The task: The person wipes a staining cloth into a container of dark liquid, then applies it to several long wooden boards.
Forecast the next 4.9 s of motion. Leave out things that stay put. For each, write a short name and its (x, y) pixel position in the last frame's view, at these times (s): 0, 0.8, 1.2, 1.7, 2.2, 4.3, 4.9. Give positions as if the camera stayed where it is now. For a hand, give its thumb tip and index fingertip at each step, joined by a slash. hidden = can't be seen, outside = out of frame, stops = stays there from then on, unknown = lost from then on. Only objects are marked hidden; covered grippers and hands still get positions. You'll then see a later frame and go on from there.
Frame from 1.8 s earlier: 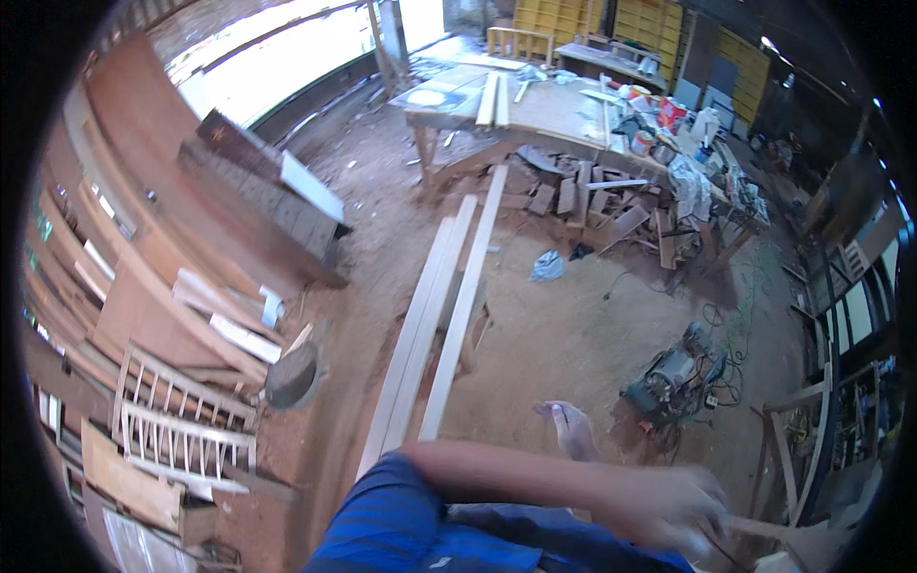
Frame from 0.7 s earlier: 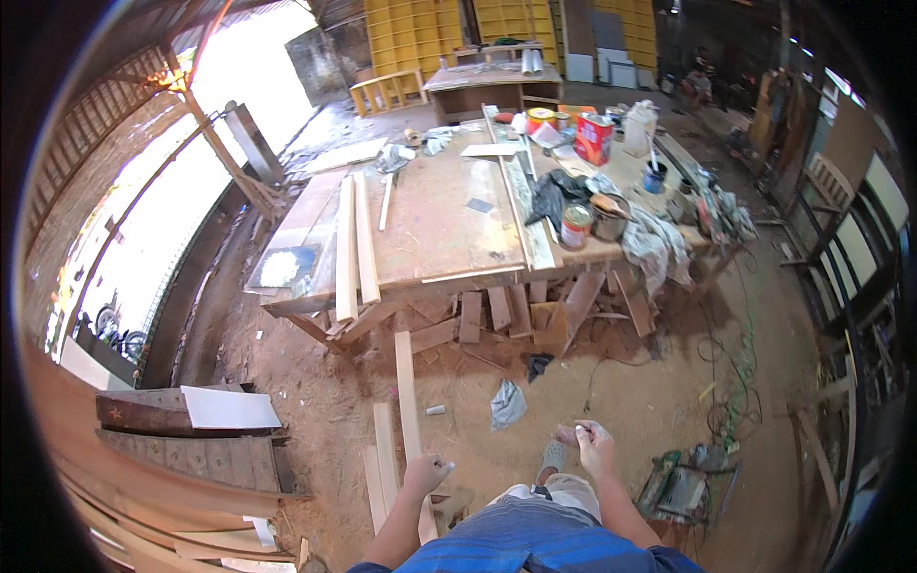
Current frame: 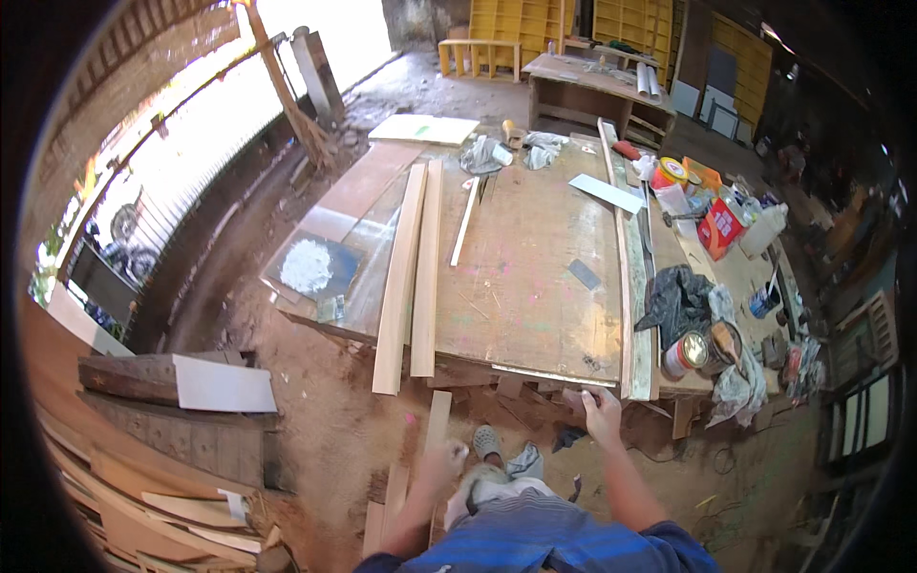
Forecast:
small sandpaper piece: (573, 400) (540, 318) (540, 318) (540, 318) (540, 318) hidden hidden
left hand: (467, 450)/(464, 447) (544, 303)/(560, 303) (616, 335)/(633, 336) (723, 443)/(723, 432) (760, 476)/(753, 477) (815, 425)/(819, 413) (789, 417)/(787, 400)
right hand: (585, 393)/(586, 388) (548, 321)/(560, 307) (643, 352)/(646, 343) (718, 456)/(722, 433) (751, 493)/(749, 480) unknown

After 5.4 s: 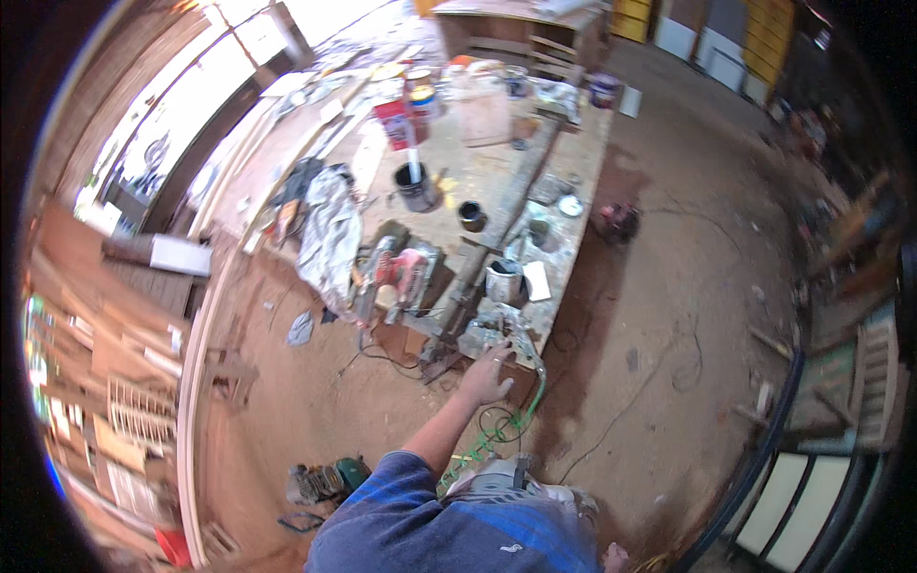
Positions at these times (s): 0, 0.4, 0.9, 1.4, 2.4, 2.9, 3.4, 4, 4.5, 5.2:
purple lidded tub: (603, 90) (603, 90) (603, 90) (603, 90) (602, 100) (604, 115) (603, 118) (604, 115) (601, 127) (604, 118)
left hand: (511, 382)/(510, 350) (511, 376)/(500, 350) (508, 317)/(500, 327) (543, 245)/(537, 246) (599, 108)/(586, 89) (613, 128)/(592, 109) (613, 120)/(593, 110) (608, 118)/(590, 110) (615, 140)/(585, 140) (617, 144)/(584, 136)
right hand: (609, 530)/(608, 531) (649, 454)/(647, 458) (690, 339)/(691, 342) (692, 265)/(693, 271) (689, 192)/(689, 199) (622, 129)/(609, 122) (612, 138)/(589, 124) (617, 130)/(590, 119) (586, 121)/(586, 120) (576, 121)/(579, 118)

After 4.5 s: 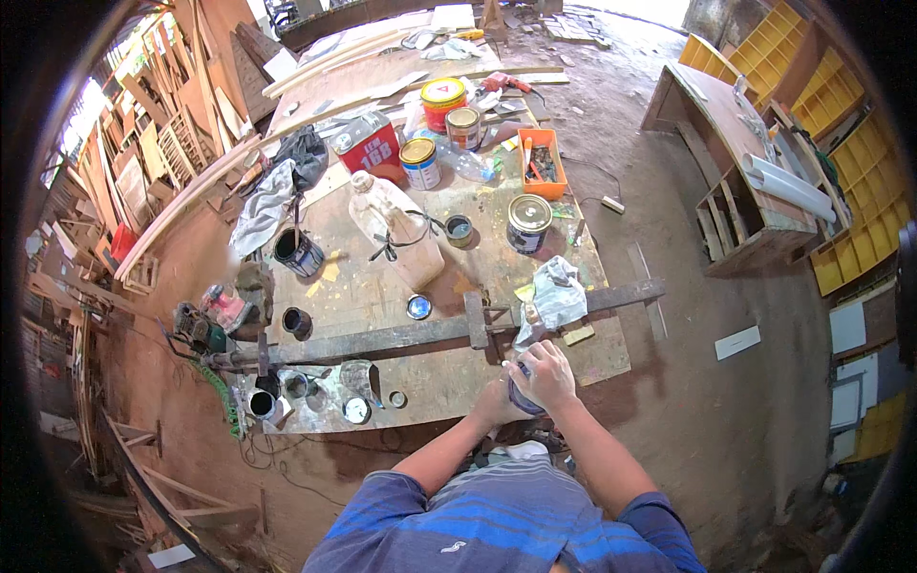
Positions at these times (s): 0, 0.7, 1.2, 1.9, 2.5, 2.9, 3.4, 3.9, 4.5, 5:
small cup with shiny blue bottom: (418, 307) (418, 307) (423, 307) (391, 322) (425, 314) (448, 266) (465, 231) stops
left hand: (539, 412)/(520, 370) (535, 417)/(526, 365) (430, 316)/(416, 303) (375, 334)/(404, 303) (420, 326)/(435, 295) (469, 236)/(465, 216) (467, 241)/(458, 230) (462, 236)/(452, 227) (459, 240)/(444, 240) (458, 235)/(446, 230)

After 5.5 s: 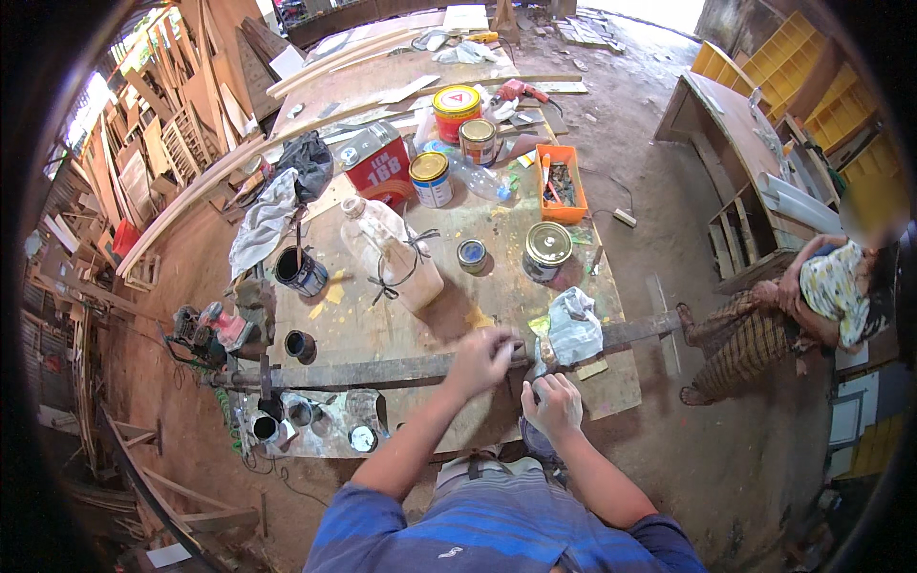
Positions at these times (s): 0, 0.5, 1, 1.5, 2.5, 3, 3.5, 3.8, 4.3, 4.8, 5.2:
purple lidded tub: (540, 430) (541, 417) (486, 434) (447, 413) (456, 431) (467, 434) (459, 432) (449, 436) (430, 437) stops
white plastic jerrycan: (391, 255) (391, 255) (391, 255) (391, 255) (391, 255) (391, 255) (391, 255) (391, 255) (391, 255) (391, 251) (388, 230)
small grey screw cap: (403, 431) (403, 431) (403, 431) (403, 431) (403, 431) (403, 431) (403, 431) (403, 431) (394, 424) (384, 416) (377, 409)
left hand: (506, 351)/(505, 331) (553, 446)/(520, 375) (504, 451)/(458, 411) (465, 427)/(416, 397) (469, 441)/(442, 405) (470, 440)/(448, 404) (466, 439)/(453, 408) (466, 443)/(452, 410) (416, 436)/(410, 414) (414, 433)/(417, 422) (396, 420)/(383, 402)
right hand: (526, 387)/(534, 392) (526, 372)/(536, 374) (480, 416)/(499, 401) (446, 400)/(463, 381) (463, 415)/(478, 406) (469, 409)/(485, 402) (468, 409)/(472, 388) (476, 277)/(479, 254) (478, 286)/(481, 255) (405, 289)/(442, 225) (390, 273)/(418, 222)

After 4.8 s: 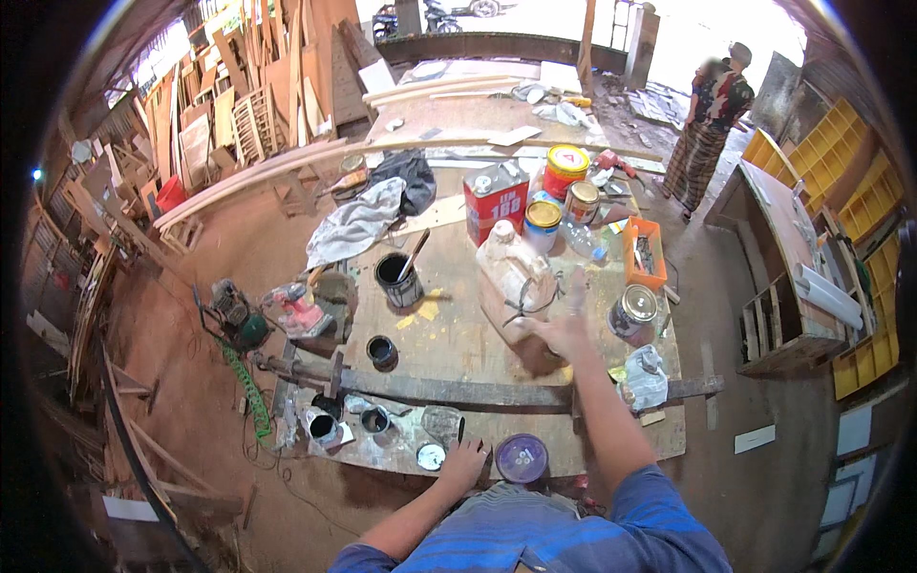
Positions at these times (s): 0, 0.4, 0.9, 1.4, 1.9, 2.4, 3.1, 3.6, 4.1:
white plastic jerrycan: (516, 282) (522, 262) (492, 330) (497, 337) (498, 335) (498, 333) (499, 334) (498, 295) (485, 281)
small grey screw cap: (464, 436) (458, 429) (446, 281) (462, 295) (462, 291) (464, 289) (463, 288) (484, 235) (468, 227)
left hand: (477, 459)/(481, 449) (476, 442)/(466, 422) (461, 290)/(442, 276) (477, 301)/(464, 289) (473, 295)/(465, 283) (472, 292)/(464, 284) (475, 293)/(468, 277) (486, 369)/(484, 358) (504, 400)/(501, 394)
right hand: (519, 319)/(564, 270) (515, 301)/(550, 262) (501, 354)/(528, 298) (503, 366)/(528, 309) (502, 364)/(527, 306) (500, 363)/(527, 305) (502, 360)/(531, 305) (485, 319)/(526, 272) (587, 367)/(592, 356)

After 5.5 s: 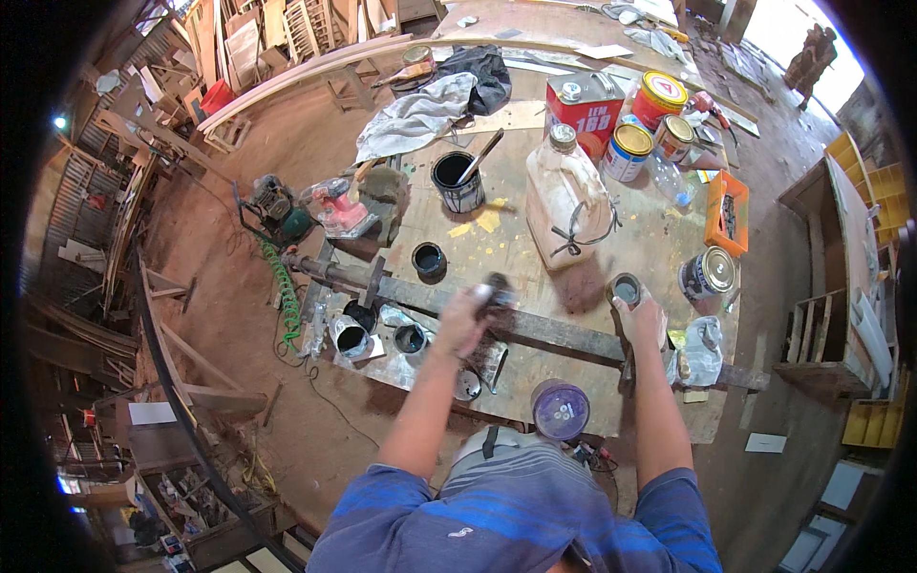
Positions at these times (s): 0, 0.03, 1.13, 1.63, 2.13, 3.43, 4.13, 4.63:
small cup with shiny blue bottom: (494, 292) (478, 287) (420, 257) (423, 259) stops
left hand: (490, 286)/(497, 287) (469, 281)/(477, 280) (419, 251)/(400, 244) (423, 262)/(410, 260) (421, 264)/(402, 262) (570, 430)/(577, 380) (569, 423)/(578, 385) (570, 422)/(581, 388)
right hand: (618, 302)/(642, 287) (618, 301)/(641, 287) (612, 300)/(636, 286) (614, 303)/(640, 287) (611, 303)/(640, 285) (616, 311)/(641, 290) (662, 351)/(670, 348) (676, 378)/(679, 366)

